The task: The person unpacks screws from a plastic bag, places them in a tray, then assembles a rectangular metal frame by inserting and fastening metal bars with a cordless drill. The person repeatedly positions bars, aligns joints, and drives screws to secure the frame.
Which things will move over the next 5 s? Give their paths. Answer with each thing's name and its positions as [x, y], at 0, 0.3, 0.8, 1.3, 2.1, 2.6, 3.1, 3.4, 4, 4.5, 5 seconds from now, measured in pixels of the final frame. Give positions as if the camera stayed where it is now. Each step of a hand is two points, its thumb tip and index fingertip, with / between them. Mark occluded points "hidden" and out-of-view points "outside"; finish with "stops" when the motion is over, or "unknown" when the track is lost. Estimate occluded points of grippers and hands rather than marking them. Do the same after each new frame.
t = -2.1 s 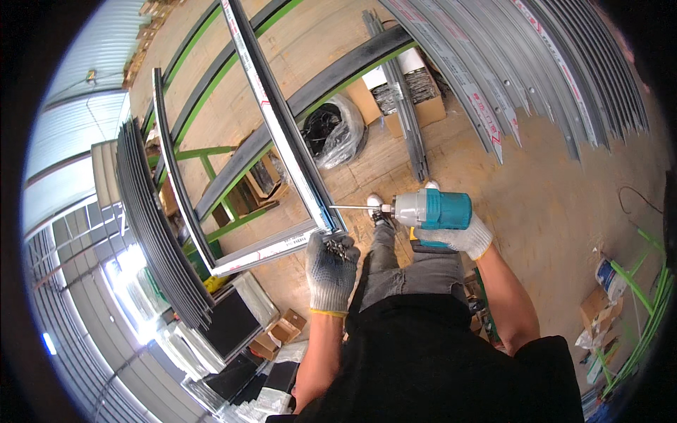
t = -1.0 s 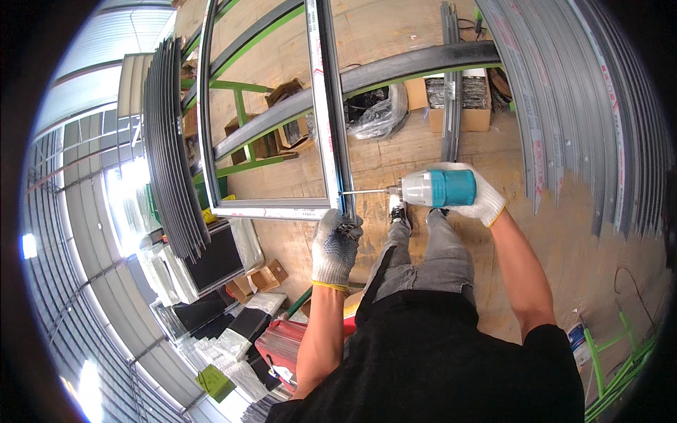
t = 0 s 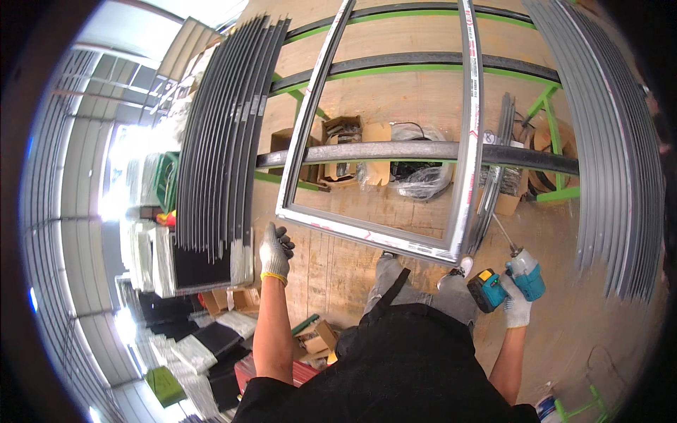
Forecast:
teal cordless drill: [512, 281] [482, 313] [419, 360] [381, 390] [402, 388] [385, 381] [391, 387] [394, 383] [385, 382] [373, 371] [359, 366]
three-sided metal frame: [386, 132] [397, 135] [399, 143] [398, 175] stops
left hand: [270, 222]/[286, 229] [280, 195]/[295, 211] [308, 205]/[309, 222] [321, 242]/[321, 257] [272, 360]/[279, 363] [266, 336]/[273, 336] [250, 349]/[261, 347] [243, 354]/[256, 353] [241, 339]/[252, 345] [262, 287]/[263, 291] [330, 236]/[324, 248]
right hand: [504, 278]/[511, 267] [478, 305]/[490, 299] [418, 353]/[431, 354] [381, 383]/[390, 386] [402, 384]/[414, 379] [383, 374]/[395, 373] [389, 380]/[401, 377] [390, 374]/[404, 370] [382, 376]/[393, 375] [367, 361]/[381, 364] [353, 356]/[366, 358]

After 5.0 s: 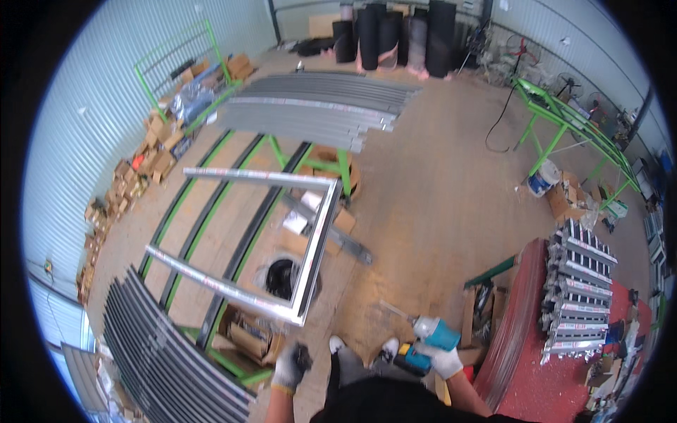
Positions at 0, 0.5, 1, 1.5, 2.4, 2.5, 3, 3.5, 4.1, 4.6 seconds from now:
teal cordless drill: [428, 341] [416, 354] [413, 354] [403, 353] [383, 335] [377, 328] [375, 314] [374, 315] [374, 315] [384, 311]
three-sided metal frame: [252, 233] [254, 238] [263, 235] [263, 235] [266, 230] [266, 228] [267, 232] [266, 235] [263, 236] [258, 236]
handful of small screws: hidden [313, 331] [317, 334] [310, 346] [305, 329] stops
left hand: [294, 341]/[303, 353] [292, 308]/[315, 320] [313, 315]/[324, 322] [305, 325]/[315, 322] [289, 304]/[308, 312] [288, 300]/[308, 306] [294, 299]/[308, 310] [293, 300]/[307, 311] stops
right hand: [416, 346]/[419, 333] [403, 358]/[412, 343] [398, 359]/[404, 345] [382, 363]/[388, 343] [367, 346]/[372, 327] [364, 338]/[369, 320] [363, 328]/[364, 315] [361, 328]/[362, 314] [361, 327]/[362, 316] [375, 321]/[375, 303]

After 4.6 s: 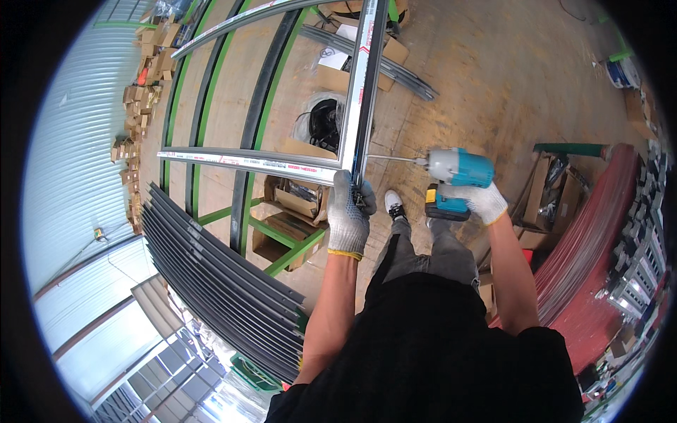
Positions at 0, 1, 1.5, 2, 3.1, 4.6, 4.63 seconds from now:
teal cordless drill: [457, 176] [483, 248] [461, 262] [456, 263] [366, 273] [351, 227] [350, 227]
three-sided metal frame: [270, 90] [271, 89] [271, 89] [271, 89] [280, 81] [295, 72] [295, 72]
handful of small screws: [359, 198] [354, 238] [355, 237] [349, 245] hidden hidden hidden
left hand: [336, 170]/[356, 182] [353, 210]/[367, 209] [345, 204]/[363, 208] [351, 210]/[359, 215] [363, 149]/[337, 141] [381, 111]/[370, 113] [380, 112]/[369, 113]
right hand: [444, 190]/[446, 163] [456, 254]/[467, 231] [432, 271]/[445, 248] [431, 274]/[439, 252] [359, 271]/[372, 254] [357, 225]/[364, 213] [357, 225]/[364, 213]

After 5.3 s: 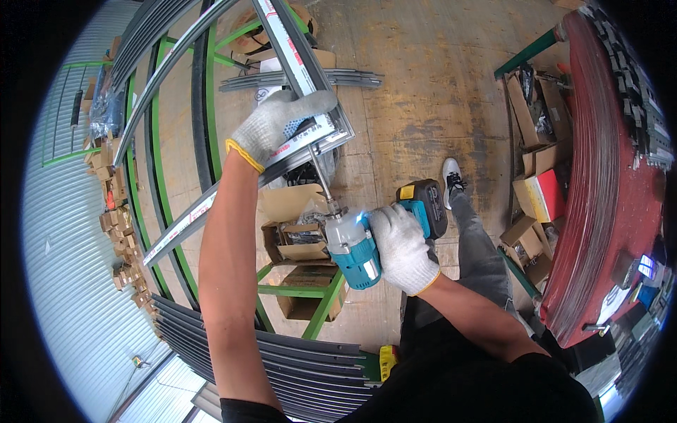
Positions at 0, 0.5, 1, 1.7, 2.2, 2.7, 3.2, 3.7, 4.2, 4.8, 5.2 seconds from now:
teal cordless drill: [363, 241] [362, 253] [373, 287] [483, 185] [461, 142] [436, 120] [426, 138] [409, 142] [608, 208] [663, 235] [656, 219]
three-sided metal frame: [222, 108] [225, 120] [222, 120] [216, 112] [220, 105] [218, 114] [211, 119] [194, 134] [229, 50] hidden hidden
left hand: [333, 95]/[326, 106] [342, 92]/[314, 119] [345, 101]/[325, 130] [298, 202]/[307, 200] [329, 175]/[338, 181] [317, 188]/[328, 196] [308, 197]/[320, 210] [267, 227]/[277, 228] [341, 213]/[336, 216] [489, 147]/[484, 164] [505, 126]/[498, 147]
right hand: [373, 234]/[372, 218] [379, 245]/[372, 220] [385, 276]/[379, 261] [466, 210]/[462, 189] [450, 183]/[435, 154] [437, 160]/[418, 144] [420, 154]/[399, 137] [413, 161]/[400, 140] [567, 188]/[583, 169] [649, 211]/[658, 214] [643, 197]/[647, 198]

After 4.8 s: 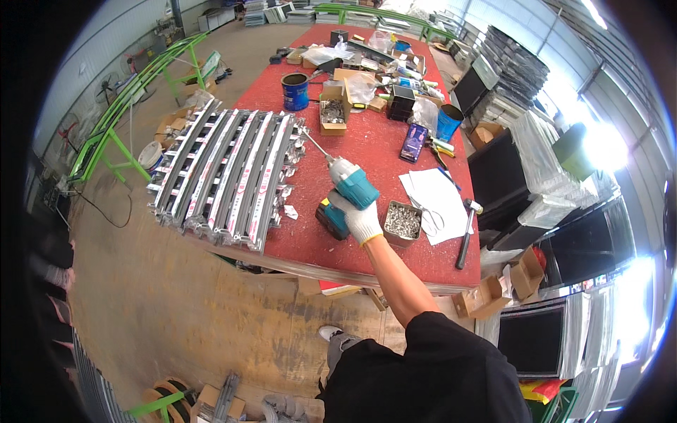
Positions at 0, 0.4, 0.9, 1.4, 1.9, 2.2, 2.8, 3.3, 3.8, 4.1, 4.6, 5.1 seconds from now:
left hand: [268, 400]/[278, 406] [253, 396]/[265, 406] [236, 420]/outside outside outside outside unknown
right hand: [331, 197]/[334, 178] [321, 201]/[324, 185] [311, 284]/[313, 275] [204, 422]/[201, 418] outside outside [128, 397]/[136, 401] [261, 380]/[263, 381] [279, 420]/outside outside [278, 408]/[285, 401] [287, 347]/[286, 338]

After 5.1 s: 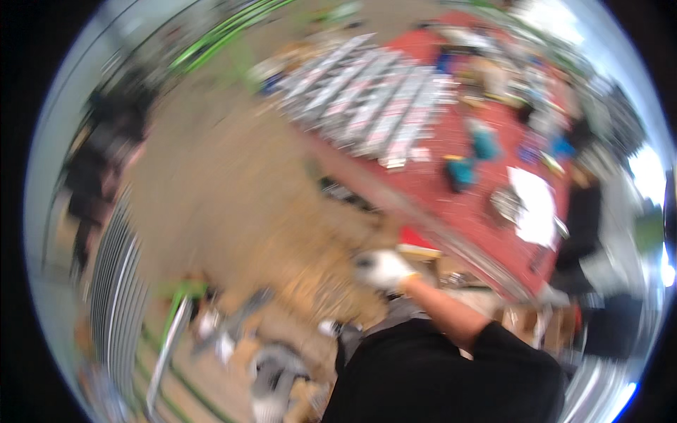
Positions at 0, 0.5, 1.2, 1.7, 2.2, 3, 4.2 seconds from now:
three-sided metal frame: [206, 386] [206, 386] [198, 399] [192, 394] [196, 395] [214, 401] [214, 396]
left hand: [291, 376]/[286, 373] [322, 371]/[319, 369] outside [299, 422]/[310, 420] outside/[308, 420] [292, 416]/[304, 414] [285, 414]/[292, 406]
right hand: [359, 274]/[360, 267] [379, 257]/[377, 257] [206, 294]/[208, 296] [204, 296]/[206, 299] [205, 298]/[205, 303] [329, 387]/[333, 386] [310, 351]/[309, 349]

